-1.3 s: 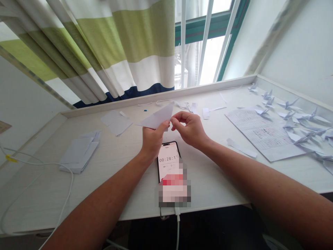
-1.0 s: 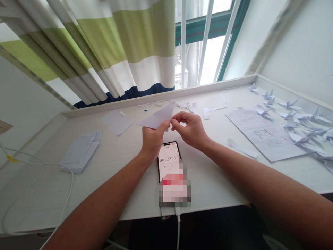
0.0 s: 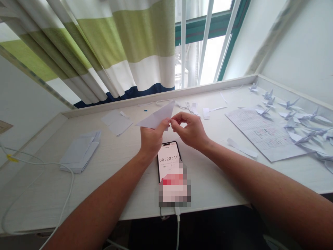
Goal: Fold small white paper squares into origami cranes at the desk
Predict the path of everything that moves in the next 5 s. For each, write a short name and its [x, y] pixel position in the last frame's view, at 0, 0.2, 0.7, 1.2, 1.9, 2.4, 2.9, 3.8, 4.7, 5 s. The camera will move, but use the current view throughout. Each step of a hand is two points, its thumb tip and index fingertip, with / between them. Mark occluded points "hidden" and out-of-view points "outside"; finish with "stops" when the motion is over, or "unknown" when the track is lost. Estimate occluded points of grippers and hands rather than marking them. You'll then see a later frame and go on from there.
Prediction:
white paper square folded into a triangle: [159, 117] [160, 117] [159, 116] [159, 117] [159, 116] [159, 116] [159, 118] [160, 119] [171, 115] [163, 117]
left hand: [171, 117]/[167, 117] [172, 118]/[168, 119] [171, 117]/[167, 117] [171, 117]/[167, 118] [171, 116]/[167, 117] [170, 117]/[166, 116] [172, 118]/[167, 117] [174, 119]/[170, 119] [165, 116]/[165, 121] [164, 115]/[163, 120]
right hand: [170, 120]/[171, 125] [171, 120]/[173, 126] [172, 119]/[171, 123] [171, 119]/[171, 124] [177, 117]/[178, 121] [172, 119]/[170, 121] [174, 119]/[174, 124] [169, 116]/[172, 124] [183, 105]/[184, 103] [161, 124]/[158, 113]

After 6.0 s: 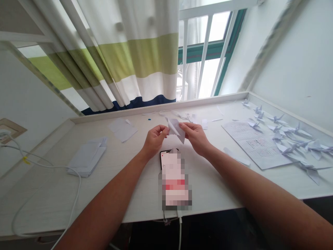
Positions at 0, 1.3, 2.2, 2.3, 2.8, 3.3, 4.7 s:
white paper square folded into a triangle: [176, 129] [176, 127] [173, 131] [173, 132] [173, 138] [177, 141] [183, 140]
left hand: [170, 127]/[169, 133] [167, 127]/[166, 127] [162, 128]/[165, 126] [161, 126]/[164, 128] [173, 131]/[171, 127] [175, 128]/[171, 135] [186, 139]/[183, 137]
right hand: [179, 122]/[176, 128] [183, 121]/[182, 124] [184, 125]/[182, 124] [185, 126]/[181, 126] [173, 138]/[174, 139] [173, 132]/[176, 137] [178, 122]/[177, 127]

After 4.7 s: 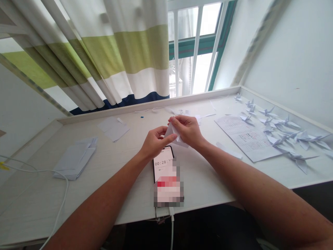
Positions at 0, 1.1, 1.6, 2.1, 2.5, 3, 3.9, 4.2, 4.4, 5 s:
white paper square folded into a triangle: [175, 135] [174, 131] [169, 125] [160, 120] [161, 120] [156, 119] [171, 136] stops
left hand: [177, 134]/[175, 133] [176, 131]/[174, 134] [170, 126]/[168, 128] [163, 121]/[161, 122] [164, 123]/[162, 122] [162, 121]/[158, 122] [174, 133]/[174, 134] stops
right hand: [169, 117]/[169, 123] [177, 109]/[174, 119] [168, 120]/[170, 126] [166, 125]/[169, 129] [166, 127]/[170, 129] [164, 127]/[171, 134] [167, 121]/[169, 125] [167, 122]/[170, 125] [168, 121]/[170, 124] [172, 114]/[169, 119]

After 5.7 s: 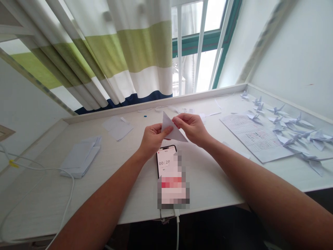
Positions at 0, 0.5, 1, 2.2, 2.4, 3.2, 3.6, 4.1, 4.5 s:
white paper square folded into a triangle: [173, 131] [173, 134] [166, 137] [167, 135] [163, 133] [165, 135] [161, 134] [162, 124] [166, 125]
left hand: [175, 126]/[175, 127] [171, 124]/[170, 124] [163, 117]/[162, 122] [167, 120]/[166, 125] [162, 117]/[161, 125] [166, 120]/[165, 128] [160, 117]/[159, 124] [156, 115]/[157, 123] [162, 119]/[161, 123]
right hand: [172, 118]/[173, 124] [169, 123]/[171, 127] [166, 127]/[169, 134] [164, 126]/[172, 135] [164, 127]/[172, 136] [166, 127]/[173, 136] [164, 129]/[177, 137] [171, 126]/[180, 135] [164, 136]/[164, 120]

